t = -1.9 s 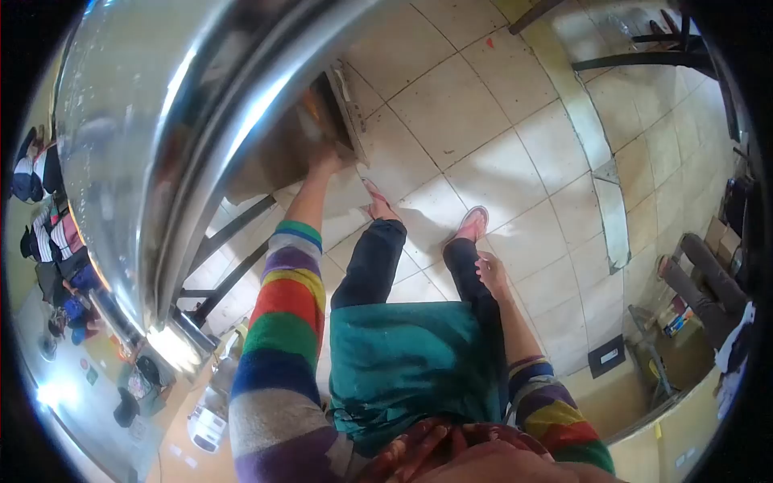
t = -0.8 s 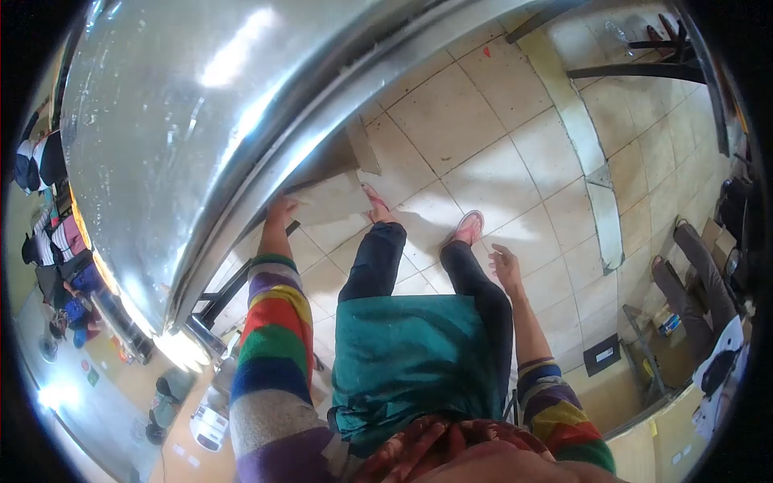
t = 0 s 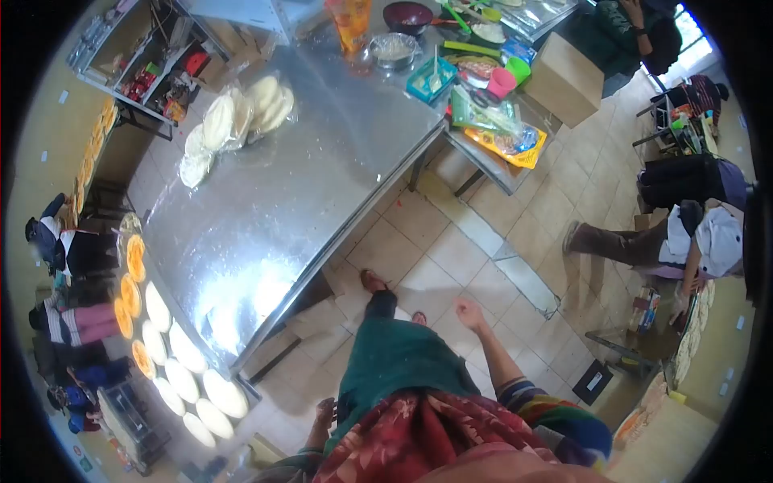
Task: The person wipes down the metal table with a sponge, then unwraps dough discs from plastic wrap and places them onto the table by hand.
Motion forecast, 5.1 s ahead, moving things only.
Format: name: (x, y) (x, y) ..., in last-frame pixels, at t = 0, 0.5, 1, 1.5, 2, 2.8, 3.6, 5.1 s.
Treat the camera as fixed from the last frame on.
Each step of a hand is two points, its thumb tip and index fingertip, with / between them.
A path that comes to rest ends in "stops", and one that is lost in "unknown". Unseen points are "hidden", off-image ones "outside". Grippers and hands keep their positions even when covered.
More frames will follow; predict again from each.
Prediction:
yellow sponge cloth with dark edge: (473, 65) (473, 65) (467, 66) (493, 38) (321, 121) (279, 324) (188, 210) (258, 337)
left hand: (334, 397)/(336, 394) (304, 333)/(309, 332) (343, 338)/(347, 338) (299, 338)/(303, 341) (227, 354)/(234, 369) (225, 352)/(226, 366) (223, 353)/(224, 365) (226, 374)/(235, 375)
right hand: (457, 308)/(454, 301) (475, 156)/(473, 150) (458, 63)/(461, 55) (481, 16)/(480, 11) (244, 106)/(244, 99) (229, 308)/(222, 315) (161, 222)/(155, 225) (222, 344)/(213, 353)

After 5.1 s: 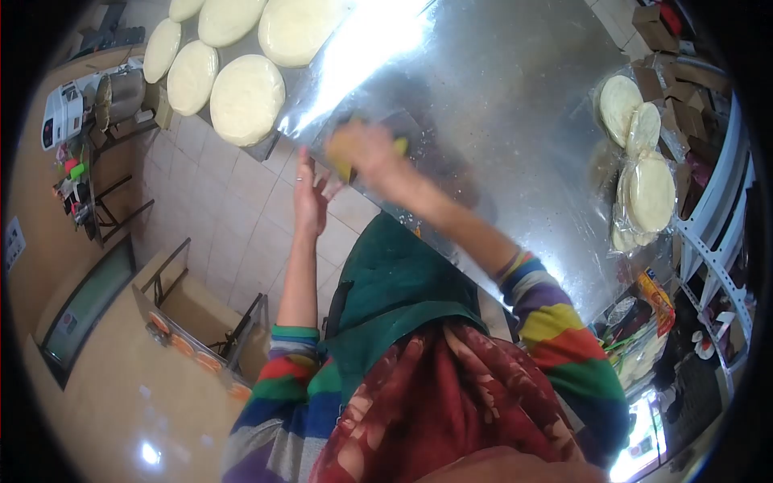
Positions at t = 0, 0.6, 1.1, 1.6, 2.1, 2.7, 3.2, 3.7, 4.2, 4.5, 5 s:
yellow sponge cloth with dark edge: (360, 147) (396, 204) (451, 161) (549, 121) (447, 270) (469, 306) (465, 311) (507, 287) (573, 275) (536, 334) (502, 346)
left hand: (302, 166)/(297, 151) (330, 299)/(333, 292) (354, 315)/(355, 309) (350, 312)/(349, 304) (347, 307)/(346, 298) (351, 306)/(349, 297) (352, 298)/(353, 297) (348, 289)/(343, 278) (358, 283)/(353, 272) (358, 275)/(355, 264) (374, 269)/(368, 256)
right hand: (358, 160)/(338, 148) (402, 213)/(386, 211) (438, 190)/(420, 178) (538, 140)/(529, 120) (471, 266)/(456, 262) (489, 298)/(476, 293) (482, 308)/(472, 310) (511, 300)/(504, 296) (567, 293)/(567, 283) (552, 333)/(548, 328) (515, 349)/(514, 343)

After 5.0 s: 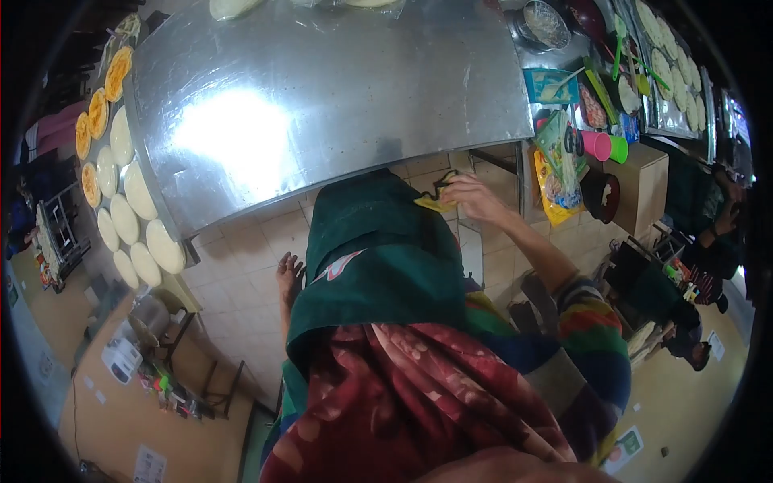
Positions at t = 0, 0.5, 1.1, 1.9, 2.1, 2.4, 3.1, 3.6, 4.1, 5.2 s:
yellow sponge cloth with dark edge: (437, 197) (427, 190) (408, 70) (215, 175) (187, 109) (223, 115) (426, 59) (433, 15) (433, 27) (433, 27)
plastic-wrapped stack of dough discs: outside outside outside outside outside outside outside outside outside (166, 147)
left hand: (290, 255)/(290, 250) (272, 251)/(267, 245) (235, 219)/(220, 204) (230, 228)/(218, 206) (230, 229)/(217, 206) (229, 228)/(218, 206) (222, 220)/(215, 202) outside/(284, 5) outside (144, 168)/(151, 169)
right hand: (464, 182)/(442, 179) (450, 184)/(430, 181) (407, 102)/(393, 81) (232, 172)/(200, 176) (205, 125)/(178, 126) (242, 124)/(215, 116) (416, 97)/(404, 66) (441, 30)/(431, 13) outside (197, 66)/(196, 56)

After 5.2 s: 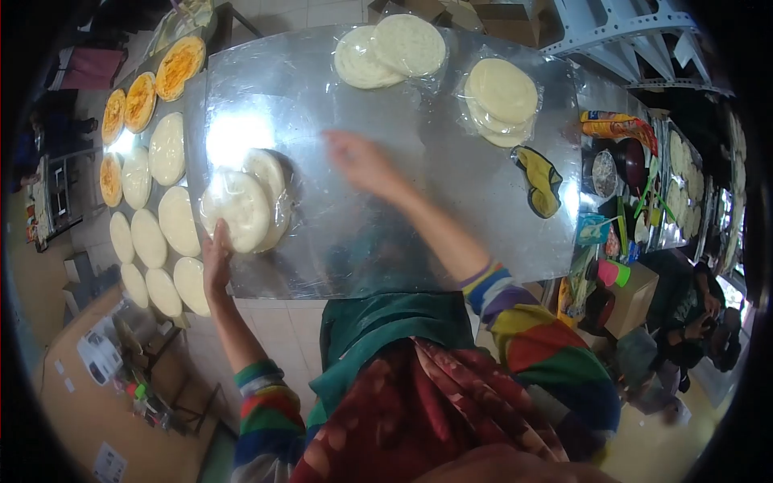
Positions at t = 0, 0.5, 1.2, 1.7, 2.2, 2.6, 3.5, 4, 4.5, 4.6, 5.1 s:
yellow sponge cloth with dark edge: (539, 181) (539, 181) (539, 181) (539, 181) (539, 181) (539, 181) (539, 181) (539, 181) (531, 164) (521, 149) (438, 70)
plastic-wrapped stack of dough discs: (501, 100) (498, 100) (479, 108) (327, 217) (335, 202) stops
plastic-wrapped stack of dough discs: (390, 52) (390, 52) (390, 52) (390, 52) (397, 49) (385, 47) (283, 99) (270, 111) stops
left hand: (216, 224)/(216, 219) (393, 158)/(394, 149) (482, 343)/(618, 359) (388, 426)/(503, 416) (216, 344)/(347, 392) (188, 315)/(306, 330) (357, 368)/(444, 384) (455, 375)/(530, 361) (406, 200)/(393, 170) (391, 203)/(379, 173) (383, 215)/(374, 182)
right hand: (336, 150)/(331, 132) (527, 93)/(540, 99) (503, 106)/(499, 95) (338, 208)/(341, 194) (425, 47)/(455, 41) (396, 53)/(420, 55) (272, 72)/(283, 57) (473, 132)/(472, 112) (542, 160)/(542, 144) (523, 138)/(524, 121) (452, 87)/(448, 66)

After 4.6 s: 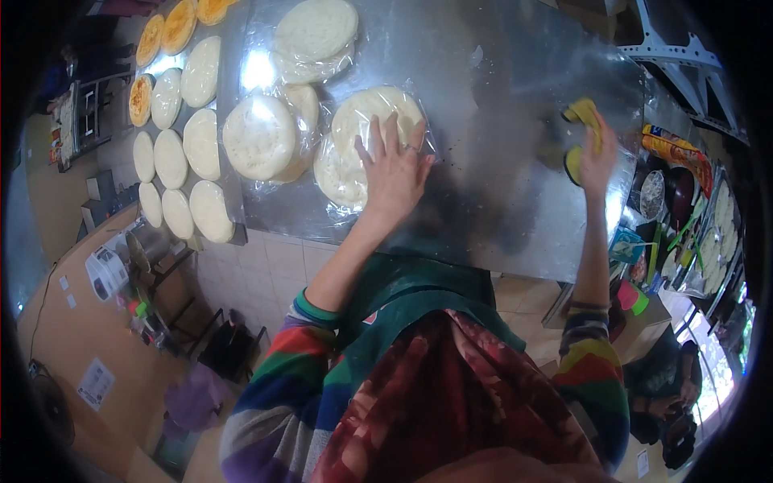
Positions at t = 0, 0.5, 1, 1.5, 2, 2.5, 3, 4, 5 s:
yellow sponge cloth with dark edge: (581, 139) (508, 33) (412, 18) (522, 28) (624, 52) (539, 123) (642, 74) (627, 219) (591, 281)
left hand: (430, 158)/(424, 122) (419, 169)/(416, 132) unknown
right hand: (585, 128)/(590, 110) (519, 55)/(519, 32) (441, 34)/(428, 16) (535, 61)/(533, 43) (620, 53)/(623, 42) (563, 146)/(554, 116) (641, 82)/(645, 69) (611, 231)/(634, 211) (580, 277)/(598, 277)

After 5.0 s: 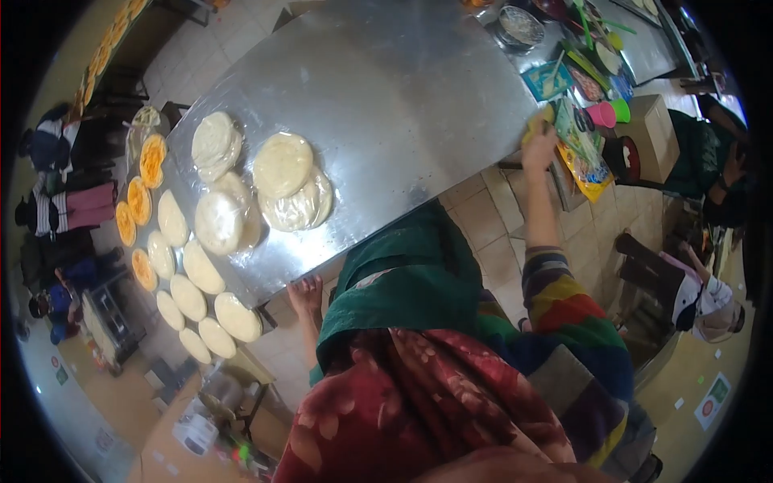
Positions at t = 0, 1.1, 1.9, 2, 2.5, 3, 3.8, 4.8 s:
yellow sponge cloth with dark edge: (537, 123) (447, 193) (557, 166) (562, 156) (580, 124) stops
left hand: (285, 282)/(294, 280) (276, 284)/(289, 279) (309, 282)/(320, 283) (320, 285)/(329, 285) (317, 298)/(323, 296) (239, 281)/(235, 283) (236, 280)/(236, 278) (324, 307)/(323, 295)
right hand: (528, 130)/(540, 114) (462, 219)/(461, 199) (573, 172)/(575, 159) (580, 159)/(581, 145) (546, 106)/(546, 94) (514, 67)/(514, 78) (524, 48)/(526, 67) (432, 225)/(428, 230)

